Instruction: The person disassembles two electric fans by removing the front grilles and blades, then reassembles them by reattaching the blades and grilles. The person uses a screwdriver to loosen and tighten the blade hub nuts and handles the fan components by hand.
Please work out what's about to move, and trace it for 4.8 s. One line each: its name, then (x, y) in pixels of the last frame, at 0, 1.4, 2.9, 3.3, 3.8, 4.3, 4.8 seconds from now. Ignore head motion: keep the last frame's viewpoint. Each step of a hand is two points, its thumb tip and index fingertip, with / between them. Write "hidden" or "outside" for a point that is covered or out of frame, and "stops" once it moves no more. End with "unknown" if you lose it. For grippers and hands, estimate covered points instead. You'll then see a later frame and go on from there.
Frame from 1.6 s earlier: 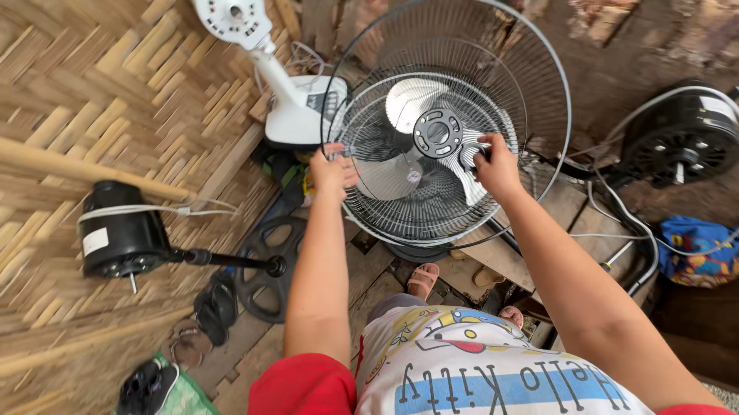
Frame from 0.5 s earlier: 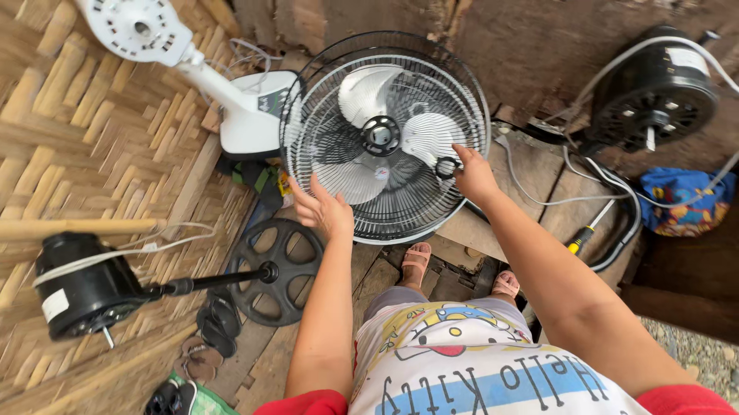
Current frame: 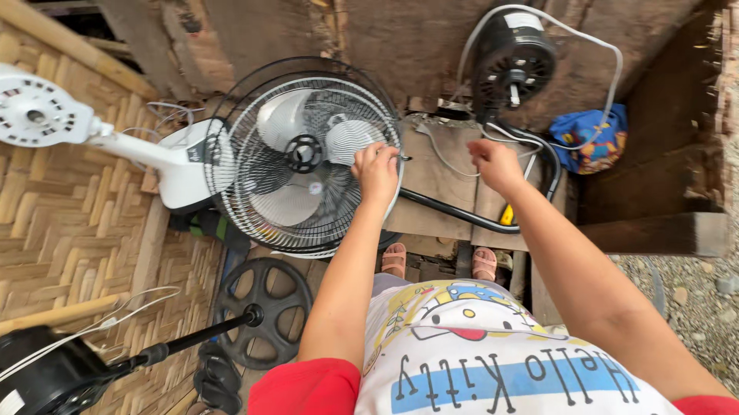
yellow and black screwdriver: (513, 203) (540, 161) (435, 291) (400, 320) (480, 394) outside (559, 394)
left hand: (394, 162)/(396, 153) (492, 213)/(490, 204) (426, 252)/(422, 257) (405, 273)/(410, 271) (436, 315)/(423, 318) (452, 375)/(453, 377) (486, 351)/(496, 348)
right hand: (476, 160)/(471, 147) (502, 182)/(503, 181) (431, 247)/(431, 238) (413, 287)/(419, 274) (455, 322)/(452, 317) (496, 394)/(488, 385) (475, 353)/(502, 344)

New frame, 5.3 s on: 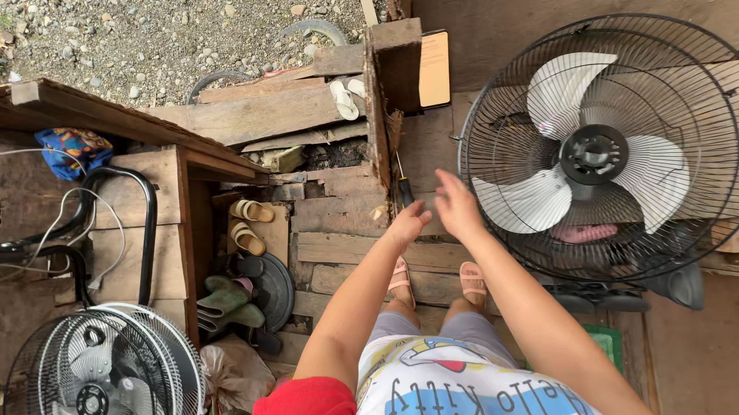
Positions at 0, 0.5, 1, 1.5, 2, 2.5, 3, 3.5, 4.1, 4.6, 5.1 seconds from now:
yellow and black screwdriver: (405, 188) (375, 176) (375, 176) (375, 176) (375, 176) (375, 176) (375, 176) hidden hidden hidden hidden
large black wire fan grille: (595, 153) (595, 153) (501, 131) (503, 144) (508, 145) (489, 133) (418, 160) (319, 235) outside outside outside
black plastic lock nut: (596, 153) (596, 153) (596, 153) (501, 152) hidden hidden hidden hidden hidden hidden hidden
left hand: (428, 215)/(422, 203) (473, 176)/(476, 171) (456, 203)/(457, 197) (431, 212)/(431, 207) (430, 221)/(430, 215) (426, 229)/(420, 227) (395, 266)/(395, 260) (321, 356)/(308, 351) outside outside outside
right hand: (441, 202)/(439, 173) (498, 188)/(509, 162) (498, 156)/(508, 122) (503, 167)/(515, 150) (491, 174)/(503, 155) (485, 173)/(487, 149) (416, 237)/(411, 219) (334, 335)/(317, 329) outside outside outside

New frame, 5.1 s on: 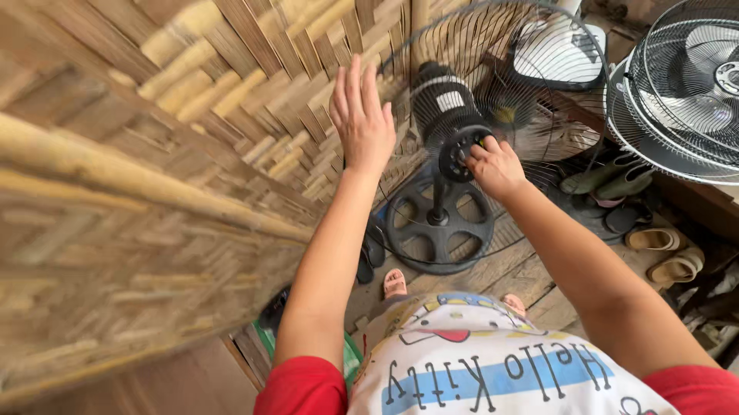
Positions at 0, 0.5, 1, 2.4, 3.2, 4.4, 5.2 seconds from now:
large black wire fan grille: (473, 144) (473, 146) (464, 132) (454, 129) (442, 125) (444, 124) (453, 142)
left hand: (389, 105)/(375, 70) (396, 84)/(385, 90) (376, 86)/(368, 90) (365, 90)/(362, 88) (342, 99)/(342, 104) (343, 111)/(338, 120) (346, 118)/(344, 123)
right hand: (479, 169)/(470, 164) (478, 172)/(470, 161) (469, 182)/(478, 132) (462, 177)/(463, 123) (456, 167)/(442, 129) (444, 141)/(457, 146) (453, 157)/(462, 162)

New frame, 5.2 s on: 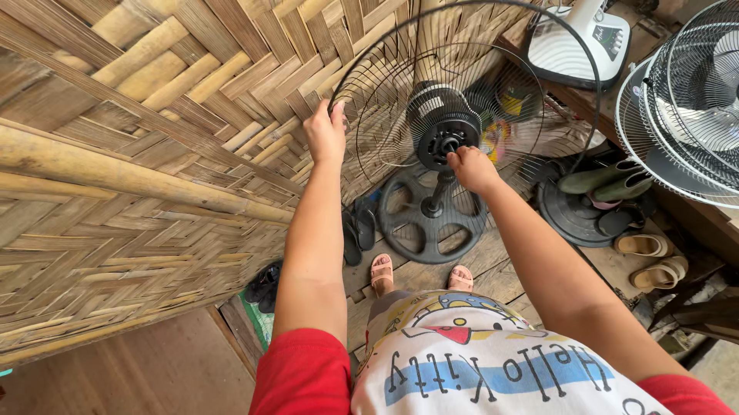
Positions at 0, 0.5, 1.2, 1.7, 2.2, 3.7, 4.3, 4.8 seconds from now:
large black wire fan grille: (451, 138) (447, 132) (449, 124) (445, 125) (448, 122) (449, 116) (455, 109) (455, 107)
black plastic lock nut: hidden hidden hidden hidden (461, 138) (459, 149) (464, 120) (458, 121)
left hand: (341, 102)/(339, 106) (336, 105)/(328, 99) (359, 63)/(359, 58) (349, 73)/(352, 73) (349, 70)/(349, 69) (344, 78)/(346, 63) (354, 78)/(356, 61) (356, 76)/(354, 61)
right hand: (449, 154)/(457, 159) (446, 146)/(452, 145) (445, 144)/(451, 143) (445, 141)/(453, 144) (457, 143)/(460, 119) (446, 171)/(476, 124) (450, 124)/(481, 105) (445, 127)/(476, 106)

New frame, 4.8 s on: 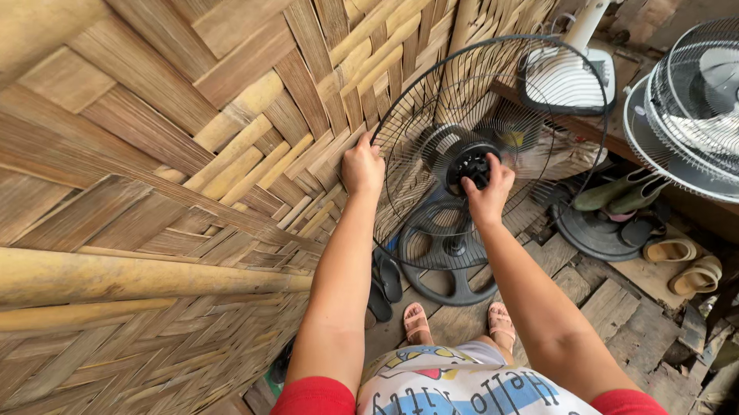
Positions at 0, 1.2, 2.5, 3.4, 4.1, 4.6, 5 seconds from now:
right hand: (464, 180)/(492, 157) (463, 186)/(487, 168) (457, 190)/(480, 161) (467, 170)/(487, 191) (458, 193)/(487, 183) (479, 166)/(486, 188) (475, 171)/(480, 193)

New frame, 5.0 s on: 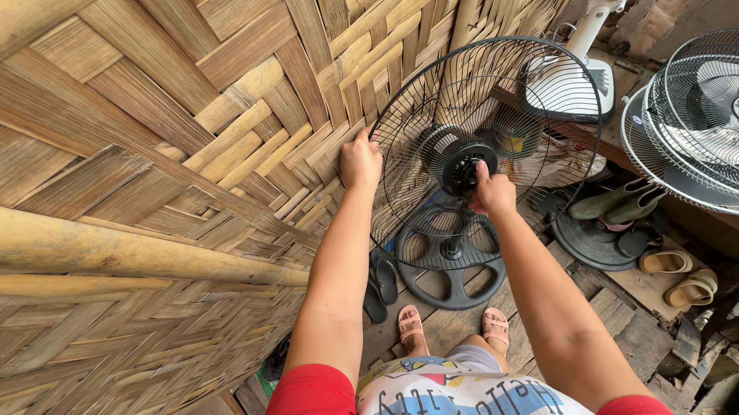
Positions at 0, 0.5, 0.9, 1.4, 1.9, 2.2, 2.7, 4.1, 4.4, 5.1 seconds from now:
right hand: (478, 166)/(482, 189) (475, 166)/(501, 158) (473, 172)/(504, 154) (466, 194)/(496, 155) (466, 192)/(483, 157) (463, 178)/(488, 178) (477, 160)/(489, 171) (462, 165)/(488, 168) (487, 165)/(470, 189) (465, 180)/(475, 164)

